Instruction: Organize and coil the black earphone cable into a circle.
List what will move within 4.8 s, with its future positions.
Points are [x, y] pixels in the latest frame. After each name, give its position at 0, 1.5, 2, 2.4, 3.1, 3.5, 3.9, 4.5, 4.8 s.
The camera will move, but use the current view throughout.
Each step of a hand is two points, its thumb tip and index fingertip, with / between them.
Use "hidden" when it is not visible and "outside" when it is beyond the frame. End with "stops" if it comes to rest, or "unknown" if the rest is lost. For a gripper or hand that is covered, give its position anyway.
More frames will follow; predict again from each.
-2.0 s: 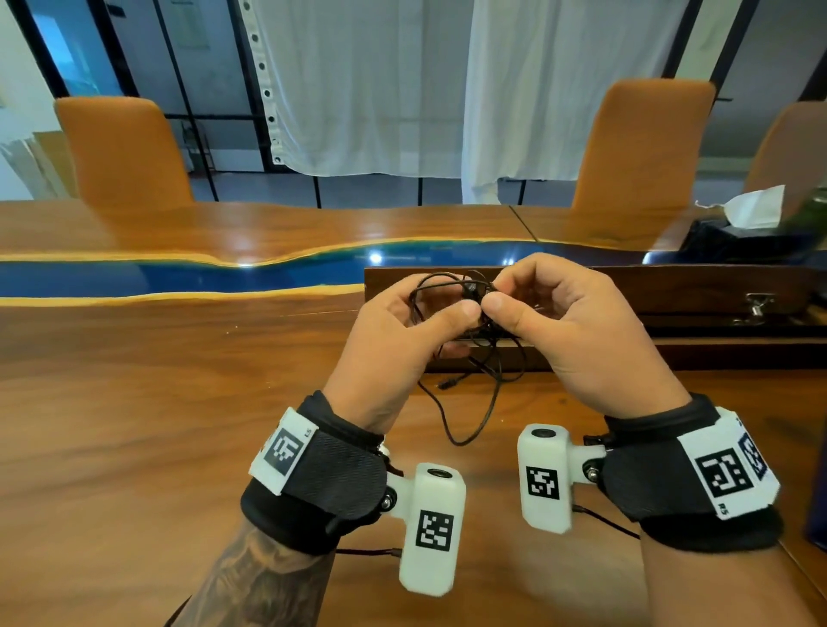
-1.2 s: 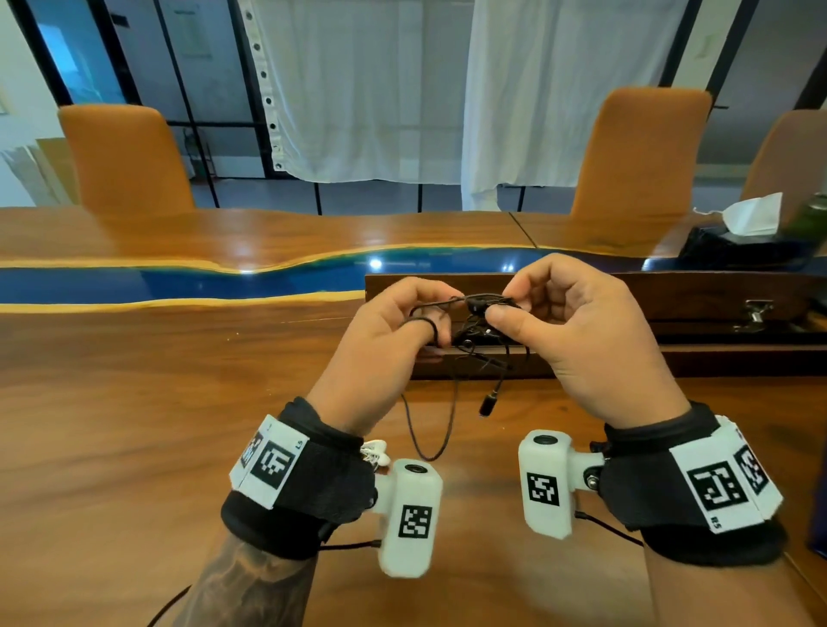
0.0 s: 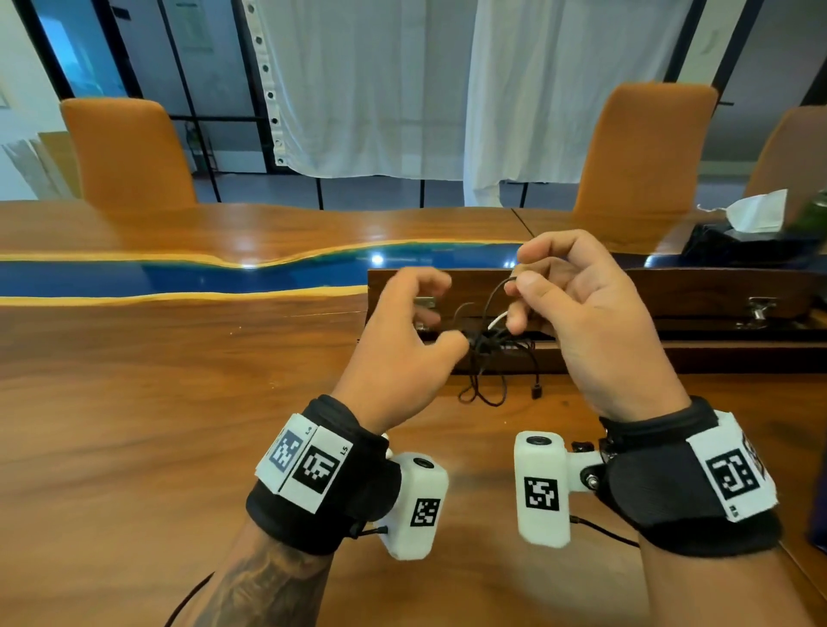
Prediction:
black earphone cable: [491, 341] [505, 365] [507, 368] [459, 305] [534, 390] [490, 355] [466, 318] [451, 293] [426, 317]
left hand: [460, 331]/[457, 293] [385, 274]/[387, 280] [363, 270]/[360, 286] [356, 310]/[340, 314] [549, 409]/[545, 368] [478, 338]/[496, 342] [446, 309]/[466, 293] [416, 288]/[439, 278] [375, 301]/[393, 276]
right hand: [521, 277]/[517, 257] [555, 266]/[543, 271] [551, 255]/[539, 291] [532, 293]/[552, 320] [553, 254]/[563, 304] [546, 259]/[537, 278] [529, 274]/[532, 235] [511, 289]/[505, 303] [571, 259]/[565, 274]

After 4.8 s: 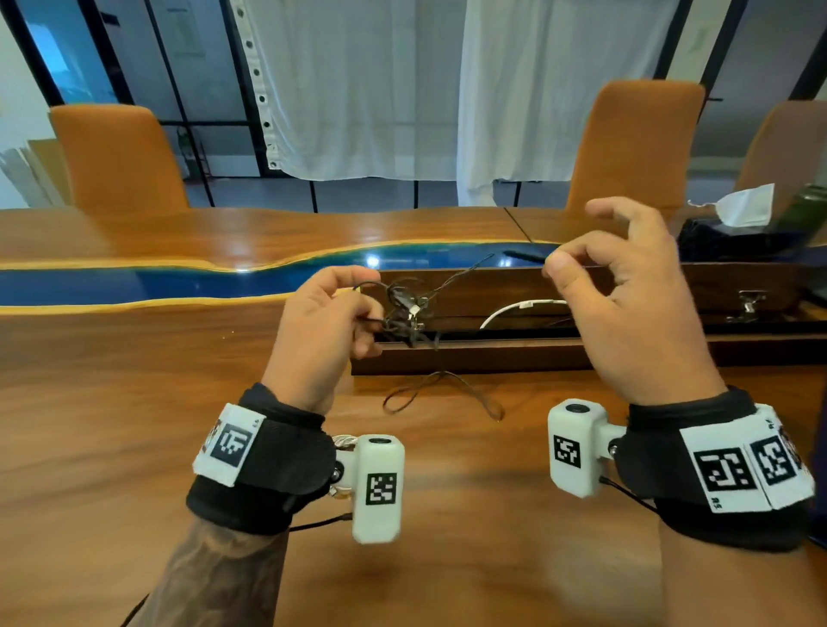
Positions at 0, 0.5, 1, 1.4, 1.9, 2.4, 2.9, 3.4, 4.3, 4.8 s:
black earphone cable: [413, 317] [431, 416] [410, 346] [439, 330] [466, 309] [468, 321] [459, 296] [481, 322] [452, 311] [455, 317]
left hand: [363, 302]/[380, 277] [470, 357]/[472, 286] [404, 330]/[405, 347] [416, 297]/[428, 301] [441, 296]/[458, 291] [450, 317]/[448, 312] [444, 301]/[435, 289] [456, 294]/[457, 289] [431, 275]/[429, 251] [444, 276]/[435, 252]
right hand: [555, 256]/[550, 271] [486, 272]/[470, 286] [594, 217]/[578, 237] [509, 282]/[506, 276] [457, 325]/[479, 305] [444, 331]/[451, 286] [468, 286]/[458, 266] [484, 283]/[480, 267] [498, 300]/[488, 283] [461, 297]/[463, 288]

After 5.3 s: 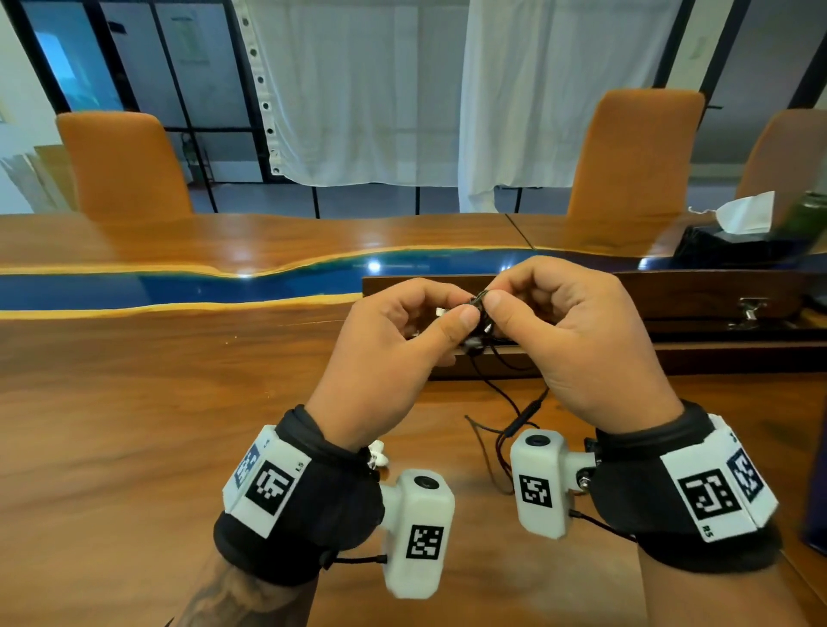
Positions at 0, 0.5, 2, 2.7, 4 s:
black earphone cable: [481, 330] [448, 328] [452, 329] [501, 336] [436, 278]
left hand: [471, 314]/[475, 303] [444, 299]/[443, 288] [426, 308]/[443, 295] [409, 311]/[428, 286] [360, 284]/[351, 289]
right hand: [489, 296]/[485, 304] [464, 315]/[454, 290] [475, 312]/[472, 317] [528, 258]/[515, 276] [540, 279]/[536, 268]

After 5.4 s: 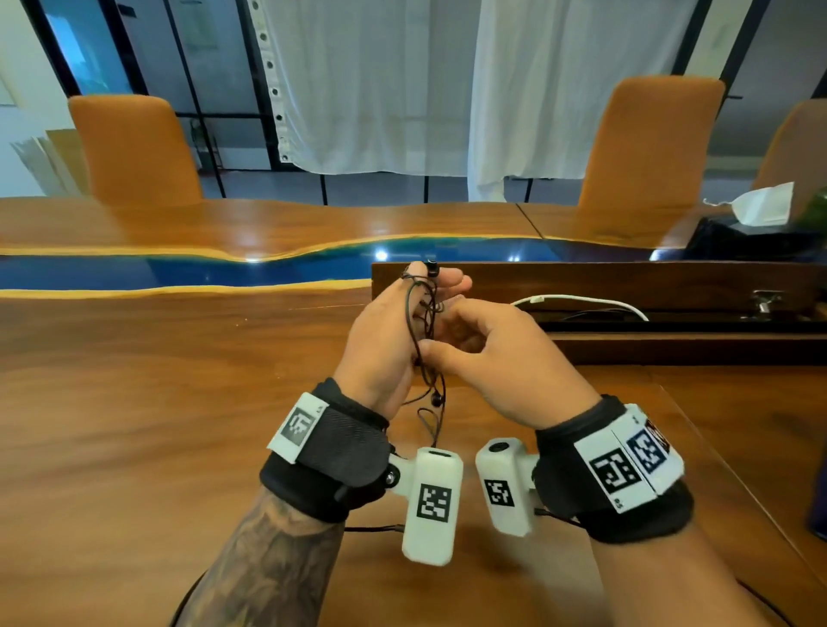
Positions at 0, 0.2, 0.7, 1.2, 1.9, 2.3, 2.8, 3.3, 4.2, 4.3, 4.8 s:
black earphone cable: [429, 336] [442, 348] [472, 355] [491, 428] [485, 435] [488, 467] [491, 453] [499, 482] [514, 443] [514, 440] [507, 449]
left hand: [421, 269]/[455, 280] [429, 290]/[462, 297] [428, 327]/[450, 338] [428, 374]/[428, 375] [407, 384]/[410, 362] [455, 395]/[472, 400] [461, 413]/[476, 401] [466, 416]/[481, 404] [478, 428]/[481, 412] [484, 426]/[486, 412] [466, 424]/[475, 413]
right hand: [418, 343]/[424, 334] [452, 331]/[452, 331] [527, 350]/[518, 355] [507, 447]/[511, 430] [565, 462]/[572, 489] [541, 471]/[544, 408] [496, 433]/[491, 390] [498, 414]/[485, 402] [500, 415]/[504, 409] [497, 414]/[500, 413] [508, 395]/[492, 420]

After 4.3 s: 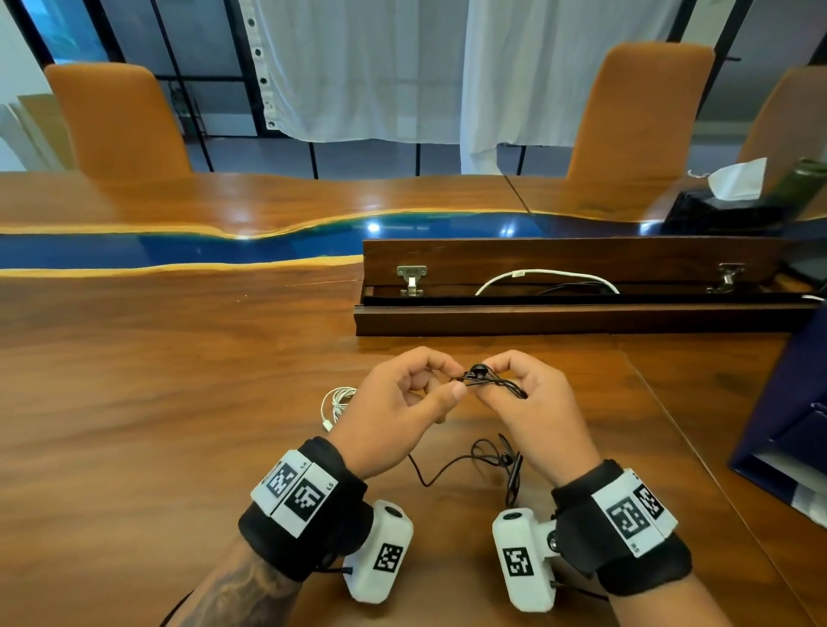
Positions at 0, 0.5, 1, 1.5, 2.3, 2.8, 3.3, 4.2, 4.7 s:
black earphone cable: [483, 398] [477, 405] [472, 405] [472, 410] [468, 386] [470, 387] [475, 393] [459, 395] [473, 414]
left hand: [458, 387]/[460, 376] [444, 386]/[452, 376] [448, 378]/[439, 384] [442, 366]/[448, 379] [442, 350]/[450, 359] [441, 355]/[450, 365] [448, 362]/[448, 367] [419, 337]/[426, 345] [446, 369]/[454, 348]
right hand: [470, 378]/[473, 376] [479, 361]/[466, 382] [475, 373]/[471, 377] [480, 388]/[476, 387] [478, 361]/[474, 352] [464, 377]/[459, 343] [464, 377]/[461, 345] [466, 377]/[462, 366] [472, 367]/[467, 350]

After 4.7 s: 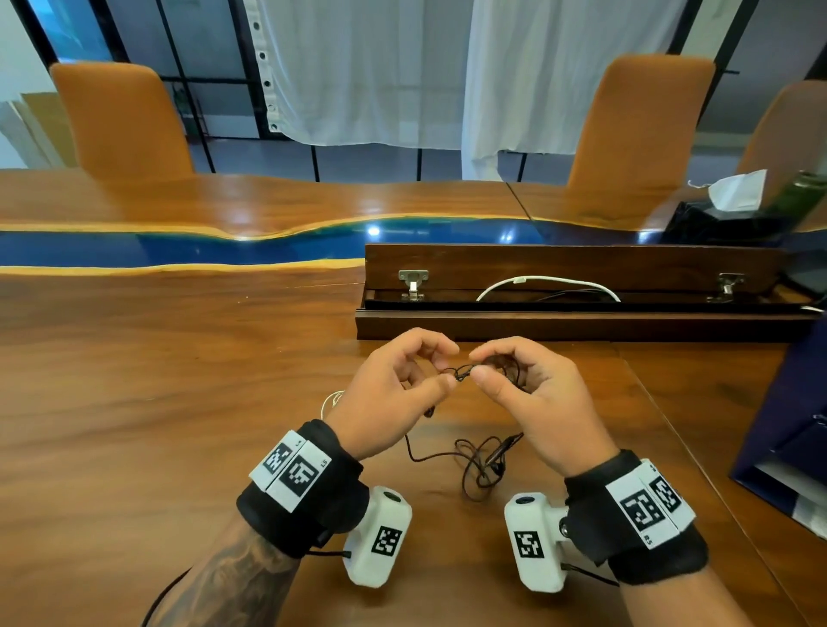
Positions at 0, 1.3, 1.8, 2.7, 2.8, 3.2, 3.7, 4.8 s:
black earphone cable: [476, 420] [466, 433] [468, 436] [463, 427] [464, 427] [450, 425] [453, 424] [444, 389]
left hand: [449, 375]/[457, 353] [439, 366]/[450, 388] [451, 373]/[460, 357] [430, 356]/[438, 358] [435, 357]/[442, 360] [405, 355]/[409, 356] [454, 358]/[456, 361] [352, 315]/[364, 301]
right hand: [475, 373]/[471, 355] [466, 381]/[458, 380] [469, 371]/[468, 365] [478, 372]/[467, 373] [482, 372]/[474, 381] [524, 372]/[510, 390] [472, 359]/[462, 360] [535, 345]/[531, 344]

